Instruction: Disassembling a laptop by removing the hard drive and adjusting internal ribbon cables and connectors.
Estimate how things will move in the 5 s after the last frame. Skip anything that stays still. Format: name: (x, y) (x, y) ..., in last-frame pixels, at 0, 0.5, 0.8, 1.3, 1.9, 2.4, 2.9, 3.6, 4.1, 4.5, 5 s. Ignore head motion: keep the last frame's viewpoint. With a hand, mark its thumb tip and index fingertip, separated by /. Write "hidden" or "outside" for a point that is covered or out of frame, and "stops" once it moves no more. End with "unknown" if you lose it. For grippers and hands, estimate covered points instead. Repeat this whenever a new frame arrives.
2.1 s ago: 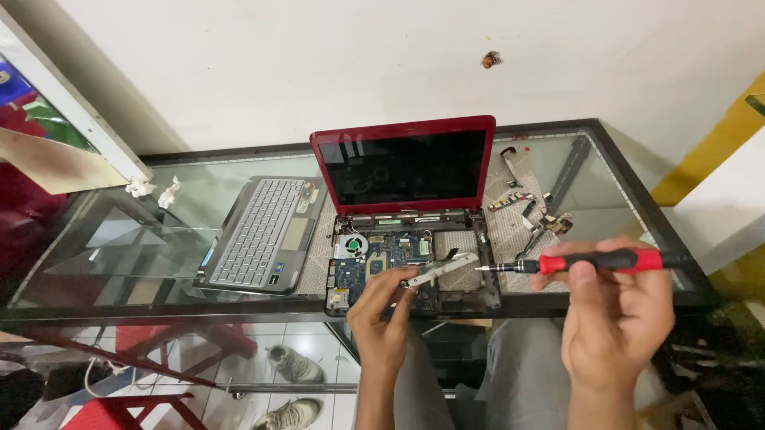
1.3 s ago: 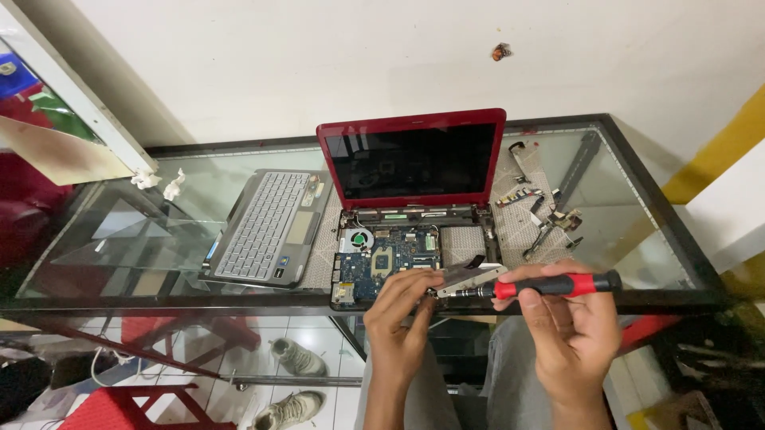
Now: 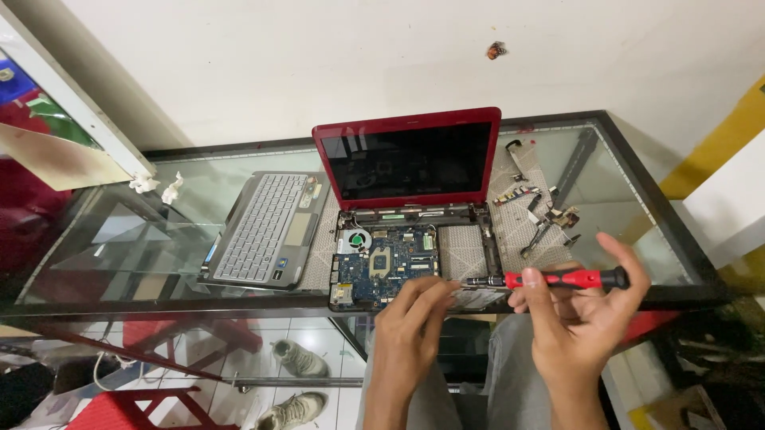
red and black screwdriver: (547, 279) (638, 265) (567, 251) (518, 248) (520, 229) stops
laptop hard drive with white label: (478, 297) (449, 284) (421, 266) (429, 265) (466, 265) (470, 260) (467, 261) (466, 267) (477, 272) (467, 269) (459, 268)
tiny screw: hidden hidden hidden hidden hidden hidden hidden (425, 287) (438, 310) hidden hidden
left hand: (448, 299)/(457, 282) (429, 288)/(419, 272) (400, 279)/(383, 268) (409, 277)/(390, 266) (385, 263)/(385, 249) (323, 230)/(328, 229) (331, 236)/(331, 232) (431, 296)/(414, 285) (442, 316)/(427, 295) (382, 258)/(378, 251) (335, 256)/(328, 238)
right hand: (533, 271)/(598, 241) (648, 253)/(690, 266) (557, 249)/(579, 258) (502, 270)/(497, 256) (488, 263)/(491, 245) (494, 259)/(498, 244) (493, 259)/(498, 245) (497, 264)/(498, 242) (506, 267)/(506, 243) (501, 272)/(508, 245) (491, 275)/(491, 253)

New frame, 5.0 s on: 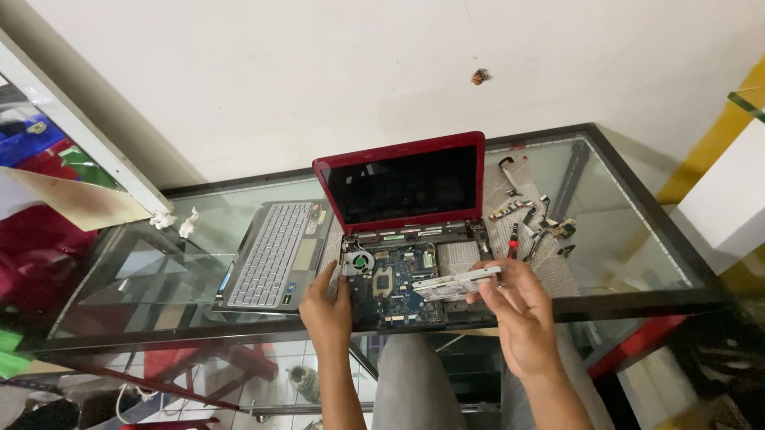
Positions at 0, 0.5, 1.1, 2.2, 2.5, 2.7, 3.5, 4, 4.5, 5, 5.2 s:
red and black screwdriver: (513, 244) (513, 244) (513, 244) (516, 254) (511, 255) (502, 260) (498, 257) (494, 259) (488, 267) (494, 273) (494, 273)
laptop hard drive with white label: (457, 283) (453, 288) (451, 294) (363, 282) (366, 288) stops
left hand: (340, 277)/(333, 261) (424, 297)/(420, 276) (419, 301)/(428, 309) (358, 300)/(343, 295) (354, 306)/(344, 306) (347, 304)/(349, 304) (482, 341)/(467, 283) (484, 331)/(470, 288) stops
right hand: (486, 288)/(484, 267) (475, 281)/(484, 256) (475, 288)/(473, 261) (511, 280)/(512, 262) (503, 280)/(510, 263) (519, 284)/(514, 265) (508, 277)/(504, 270) (505, 279)/(499, 276) (506, 278)/(500, 275) (526, 255)/(539, 252) (526, 258)/(542, 254)

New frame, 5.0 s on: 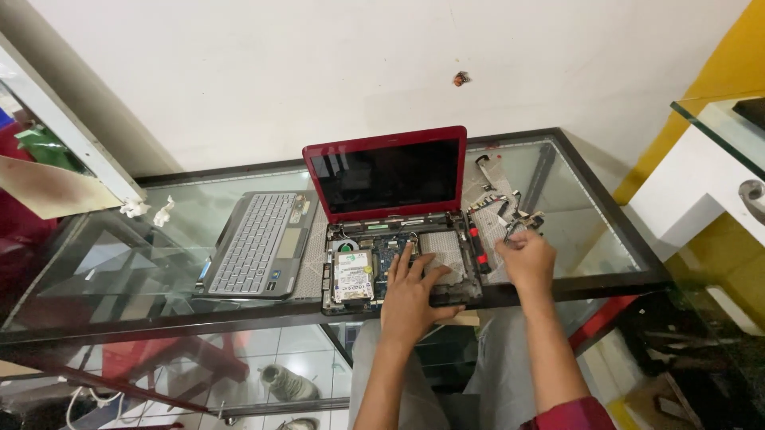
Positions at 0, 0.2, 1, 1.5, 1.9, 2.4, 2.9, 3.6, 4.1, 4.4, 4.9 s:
thin black cable with connectors: (509, 232) (511, 233) (467, 271) (435, 270) (434, 270) (429, 268) (430, 266) (439, 261) (437, 264) (439, 263) (447, 282)
left hand: (462, 312)/(448, 273) (463, 311)/(448, 272) (471, 311)/(453, 267) (436, 270)/(427, 276) (432, 268)/(424, 272) (428, 269)/(427, 271) (410, 262)/(413, 262) (428, 275)/(426, 268) (428, 276)/(429, 269) (430, 276)/(424, 260) (418, 271)/(411, 257)
right hand: (499, 243)/(511, 240) (499, 245)/(513, 242) (471, 259)/(471, 257) (443, 276)/(443, 271) (449, 271)/(448, 272) (425, 258)/(427, 249) (439, 260)/(443, 254) (443, 262)/(447, 251) (438, 264)/(440, 257) (435, 267)/(438, 260) (425, 268)/(430, 269)

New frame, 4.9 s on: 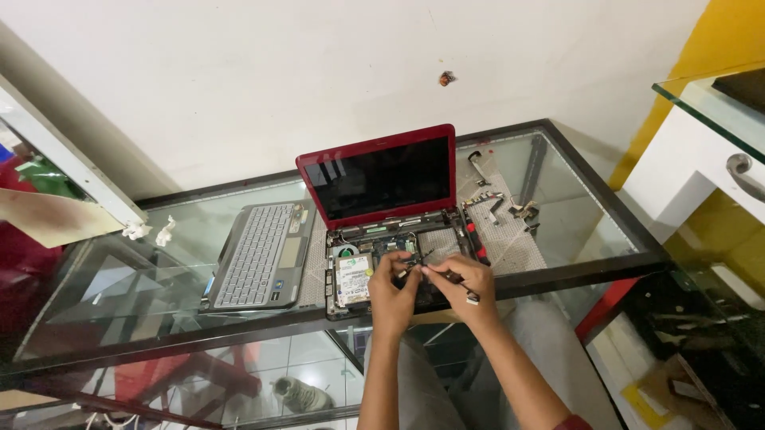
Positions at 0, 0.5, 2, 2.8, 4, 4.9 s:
thin black cable with connectors: (447, 278) (450, 271) (443, 268) (436, 265) stops

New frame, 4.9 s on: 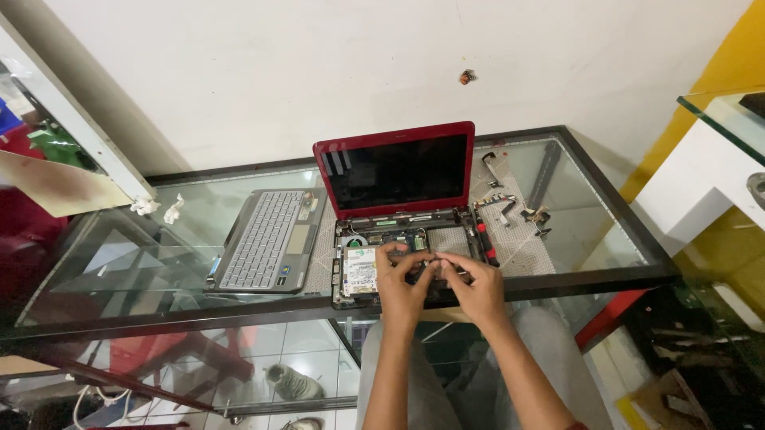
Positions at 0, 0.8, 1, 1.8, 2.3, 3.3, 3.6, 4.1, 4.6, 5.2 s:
left hand: (435, 264)/(430, 257) (431, 258)/(425, 259) (435, 259)/(429, 252) (433, 257)/(431, 240) (427, 259)/(428, 257) (436, 259)/(434, 259) (436, 263)/(438, 256) (438, 261)/(441, 258) stops
right hand: (444, 262)/(437, 253) (441, 266)/(431, 253) (451, 262)/(441, 247) (452, 260)/(445, 247) (435, 266)/(436, 252) (440, 263)/(436, 253) (451, 258)/(450, 251) (447, 261)/(445, 251) (448, 262)/(447, 251) (450, 262)/(451, 248)

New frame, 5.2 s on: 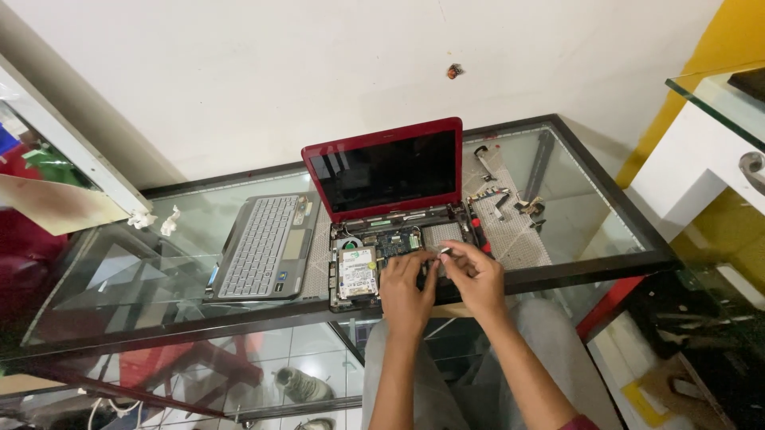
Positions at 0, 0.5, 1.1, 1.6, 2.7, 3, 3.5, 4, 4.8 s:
left hand: (436, 263)/(435, 260) (435, 265)/(437, 260) (431, 261)/(435, 257) (428, 266)/(431, 259) (416, 268)/(420, 260) (436, 260)/(437, 254) (428, 261)/(433, 252) stops
right hand: (444, 259)/(445, 245) (446, 256)/(448, 246) (447, 252)/(454, 237) (445, 256)/(441, 245) (432, 260)/(427, 247) (453, 251)/(448, 241) stops

